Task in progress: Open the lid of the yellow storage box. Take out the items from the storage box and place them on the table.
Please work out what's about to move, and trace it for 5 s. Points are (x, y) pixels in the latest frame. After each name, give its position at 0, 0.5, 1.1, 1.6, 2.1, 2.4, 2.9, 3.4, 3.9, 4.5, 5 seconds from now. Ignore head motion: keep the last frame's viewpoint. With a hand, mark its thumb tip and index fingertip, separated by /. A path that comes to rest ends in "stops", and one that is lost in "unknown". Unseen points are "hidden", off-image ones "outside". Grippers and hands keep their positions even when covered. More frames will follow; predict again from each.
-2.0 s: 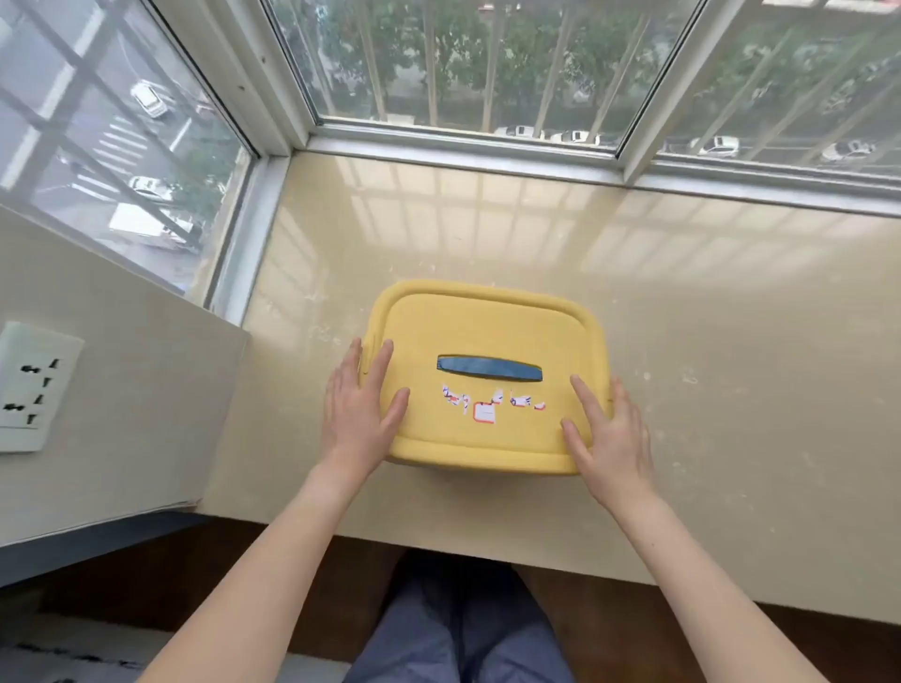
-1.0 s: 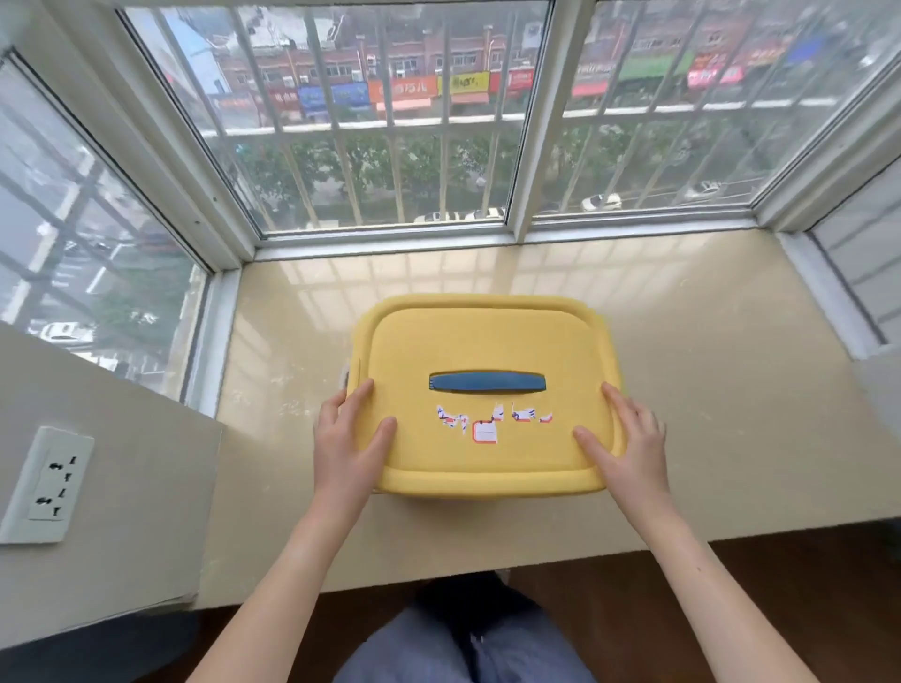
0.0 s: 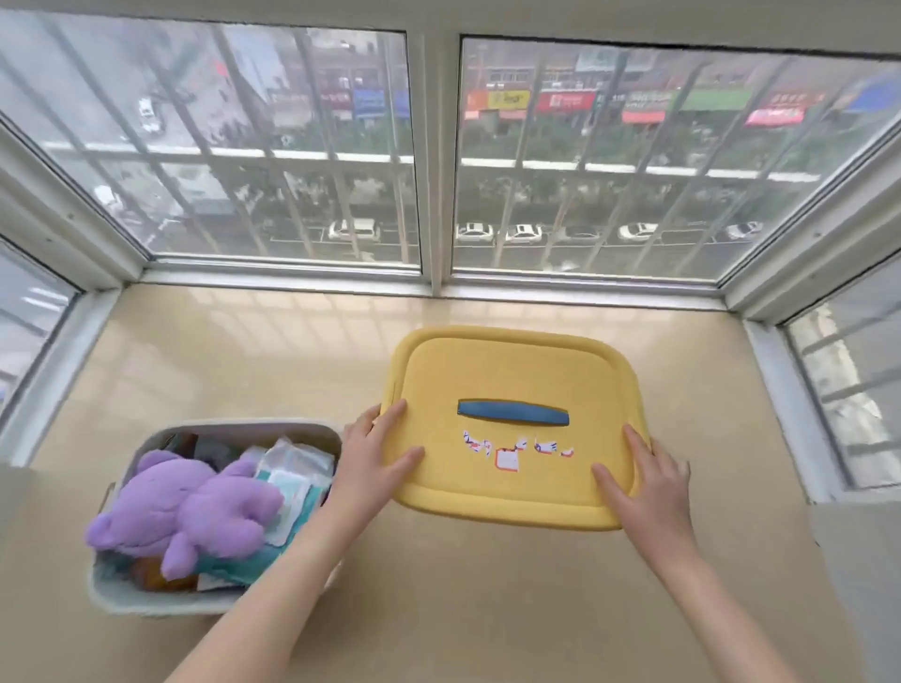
yellow lid with blue handle: (512, 425) (502, 376) (501, 368) stops
purple plush cat: (186, 513) (186, 513) (186, 513) (186, 513) (186, 513) (186, 513) (186, 513) (186, 513) (194, 507) (228, 483) (208, 484)
left hand: (419, 445)/(403, 399) (449, 391)/(429, 361) (455, 378)/(443, 358) (494, 491)/(478, 450) outside outside outside (13, 575)/(25, 525) (112, 534)/(120, 503) (129, 527)/(128, 482) (120, 538)/(122, 492)
right hand: (598, 466)/(629, 427) (556, 399)/(578, 374) (556, 384)/(568, 362) (564, 480)/(568, 441) outside/(413, 651) outside outside (125, 566)/(157, 493) (164, 541)/(186, 471) (198, 520)/(230, 462) (178, 518)/(204, 452)

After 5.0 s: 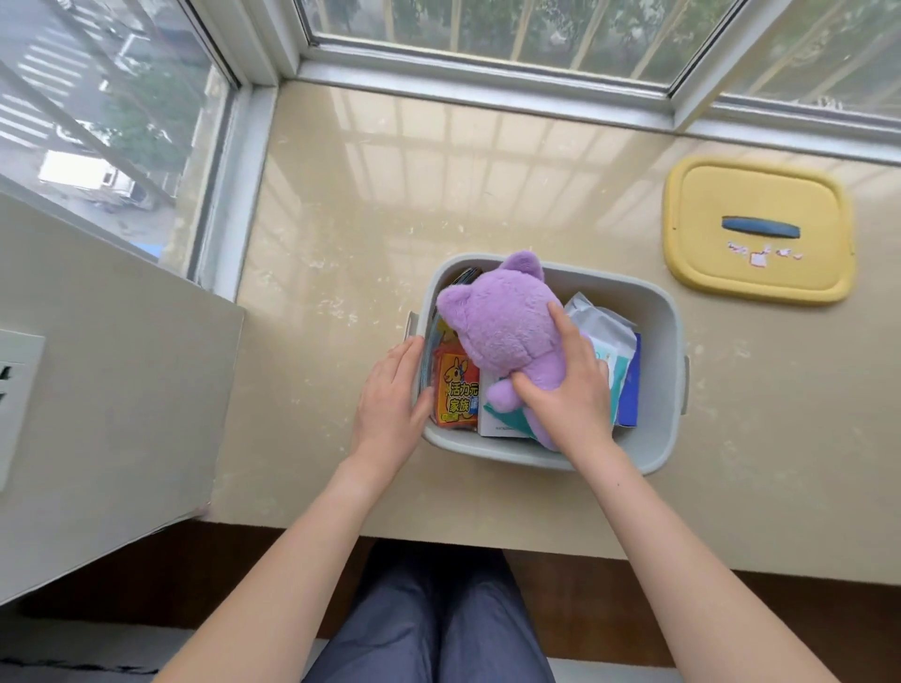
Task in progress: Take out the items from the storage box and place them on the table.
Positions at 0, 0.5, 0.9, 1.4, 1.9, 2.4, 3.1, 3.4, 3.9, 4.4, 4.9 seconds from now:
purple plush cat: (518, 338) (637, 351) (687, 346) (694, 347) (691, 344) (696, 355) (868, 516) outside outside outside outside
teal and white wet wipe packs: (597, 359) (597, 359) (577, 377) (584, 382) (585, 382) (583, 387) (657, 521) (675, 565) (890, 545) outside (801, 389)
left hand: (427, 388)/(418, 339) (515, 387)/(496, 333) (584, 380)/(531, 308) (591, 390)/(566, 318) (603, 412)/(588, 344) (596, 404)/(569, 340) (674, 575)/(623, 431) (689, 614)/(659, 479) outside/(879, 461) outside (820, 408)/(784, 347)
right hand: (517, 373)/(553, 299) (627, 394)/(709, 328) (676, 380)/(752, 321) (686, 382)/(760, 327) (686, 384)/(755, 329) (698, 385)/(766, 324) (878, 558)/outside outside outside outside outside

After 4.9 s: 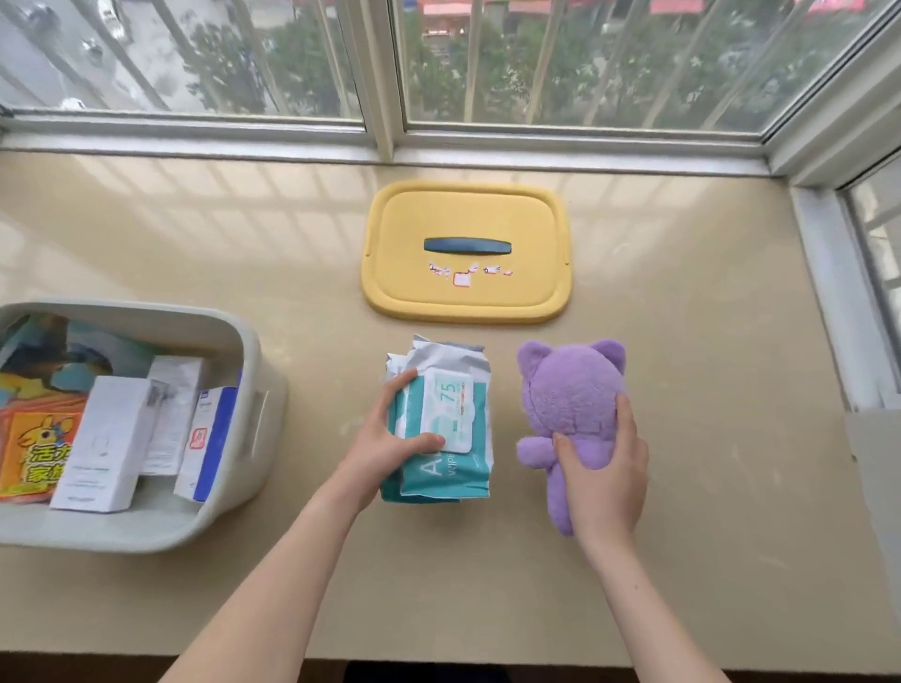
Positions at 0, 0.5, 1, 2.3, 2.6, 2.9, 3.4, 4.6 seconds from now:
purple plush cat: (577, 420) (566, 411) (559, 403) (560, 411) stops
teal and white wet wipe packs: (442, 420) (428, 416) stops
white cable boxes: (120, 437) (120, 437) (120, 437) (120, 437) (120, 437) (120, 437) (120, 437) (160, 417)
blue and white boxes with red label: (207, 442) (207, 442) (207, 442) (207, 442) (207, 442) (207, 442) (207, 442) (181, 414)
left hand: (444, 441)/(417, 372) (421, 436)/(404, 374) (420, 430)/(390, 379) outside/(38, 681) outside outside (2, 463)/outside (140, 418)/(128, 384)
right hand: (562, 433)/(624, 394) (546, 430)/(610, 398) (535, 424)/(582, 379) (373, 640)/(384, 561) (205, 627)/(216, 550) (34, 632)/(72, 548) (113, 472)/(145, 413) (158, 431)/(186, 371)

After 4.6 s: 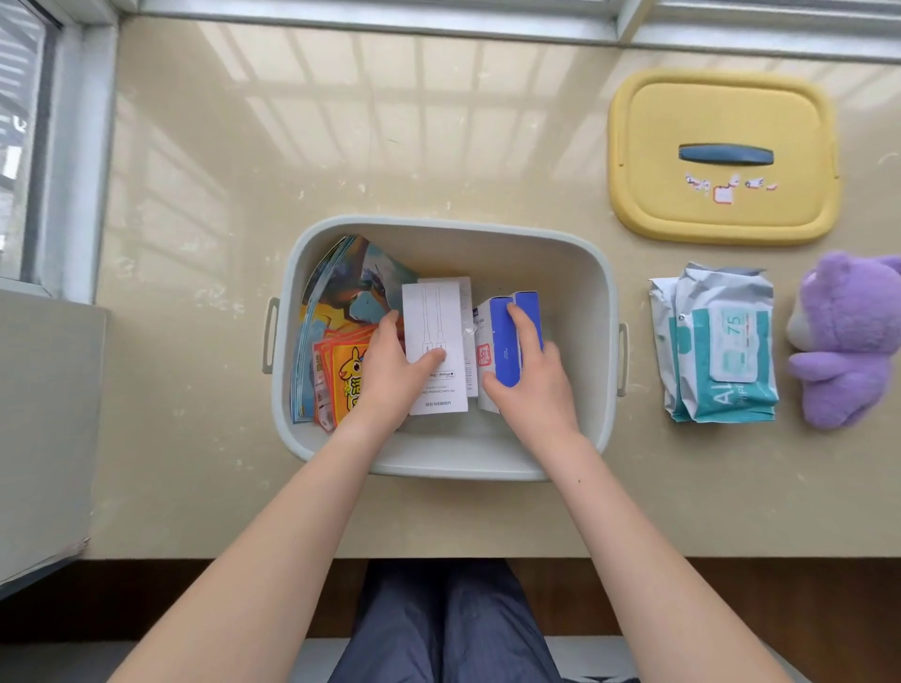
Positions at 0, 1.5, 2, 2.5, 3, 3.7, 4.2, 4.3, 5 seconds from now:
white cable boxes: (436, 346) (431, 330) (293, 503) (7, 656) (80, 637) (185, 494) (178, 493) (178, 494) (192, 493)
blue and white boxes with red label: (507, 345) (552, 329) (492, 478) (264, 575) (208, 624) (252, 497) (274, 480) (277, 476) (282, 476)
left hand: (439, 348)/(405, 313) (433, 335)/(397, 301) (281, 546)/(257, 442) outside (66, 653)/(64, 597) (180, 499)/(159, 468) (173, 497)/(155, 474) (178, 499)/(156, 475) (188, 500)/(171, 471)
right hand: (487, 363)/(515, 300) (554, 352)/(589, 271) (528, 496)/(538, 411) (286, 607)/(280, 517) (219, 654)/(213, 590) (257, 518)/(259, 462) (276, 506)/(316, 441) (278, 496)/(316, 440) (283, 502)/(307, 452)

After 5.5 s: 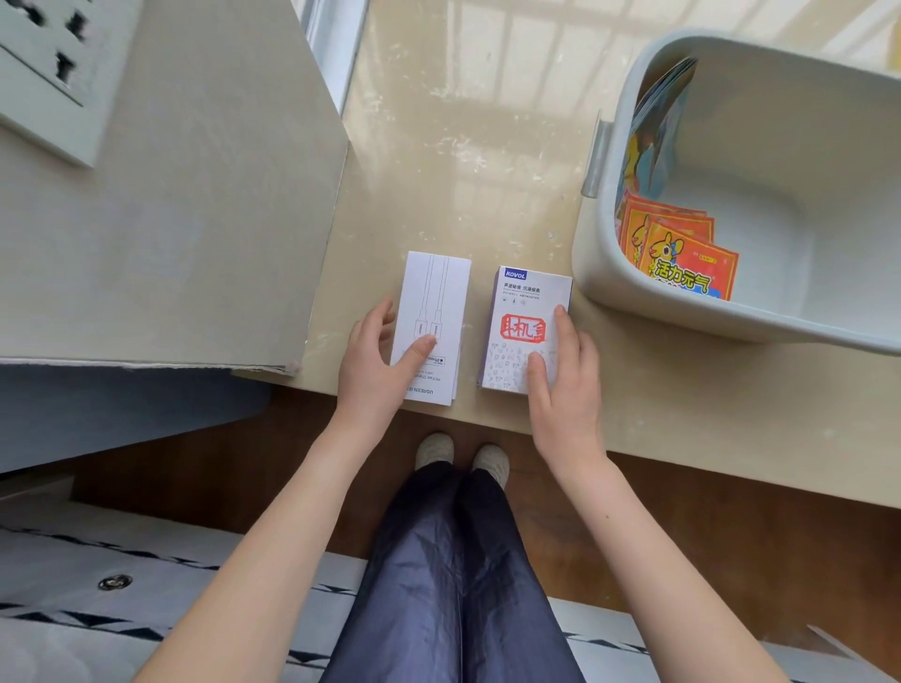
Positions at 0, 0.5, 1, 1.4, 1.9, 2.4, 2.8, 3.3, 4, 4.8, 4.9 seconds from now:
orange heat patch packets: (677, 253) (677, 253) (677, 253) (677, 253) (676, 263) (679, 273) (673, 270) (669, 272) (752, 227) (731, 226) (722, 229)
blue dinosaur booklets: (655, 138) (655, 138) (655, 138) (655, 138) (655, 138) (655, 138) (655, 138) (655, 138) (655, 138) (668, 167) (660, 169)
left hand: (430, 334)/(391, 297) (420, 385)/(415, 296) (642, 331)/(625, 243) (765, 212)/(721, 117) (644, 193)/(611, 120) (629, 196)/(612, 121) (634, 194)/(612, 121) (631, 195)/(613, 119) (632, 195)/(618, 113) (653, 158)/(625, 124) (648, 158)/(622, 152)
right hand: (539, 354)/(561, 312) (699, 418)/(711, 330) outside outside (679, 265)/(667, 196) (674, 271)/(670, 233) (665, 256)/(677, 245) (678, 267)/(681, 250) (751, 230)/(761, 171) (741, 213)/(746, 193) (732, 216)/(736, 196)

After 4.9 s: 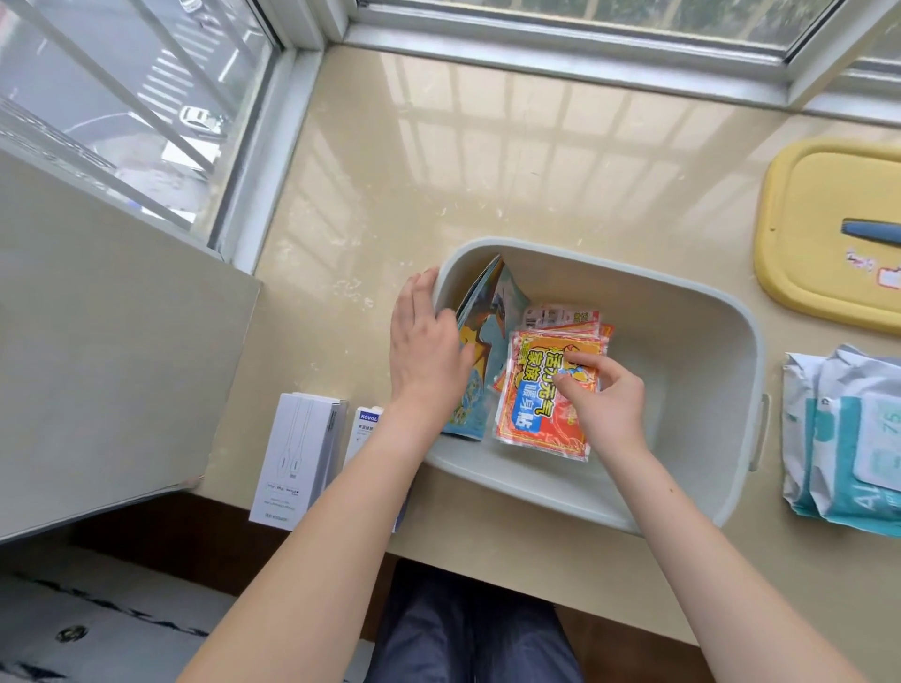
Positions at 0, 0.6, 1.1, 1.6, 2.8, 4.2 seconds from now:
orange heat patch packets: (550, 387) (554, 398) (680, 511) outside outside (900, 672)
blue dinosaur booklets: (480, 342) (458, 330) (414, 394) (512, 583) outside (716, 587)
left hand: (469, 333)/(449, 325) (439, 321)/(441, 309) (357, 360)/(359, 358) (449, 519)/(460, 489) (781, 672)/(768, 643) (691, 572)/(663, 530)
right hand: (559, 376)/(564, 358) (562, 388)/(570, 369) (692, 487)/(731, 459) outside outside outside

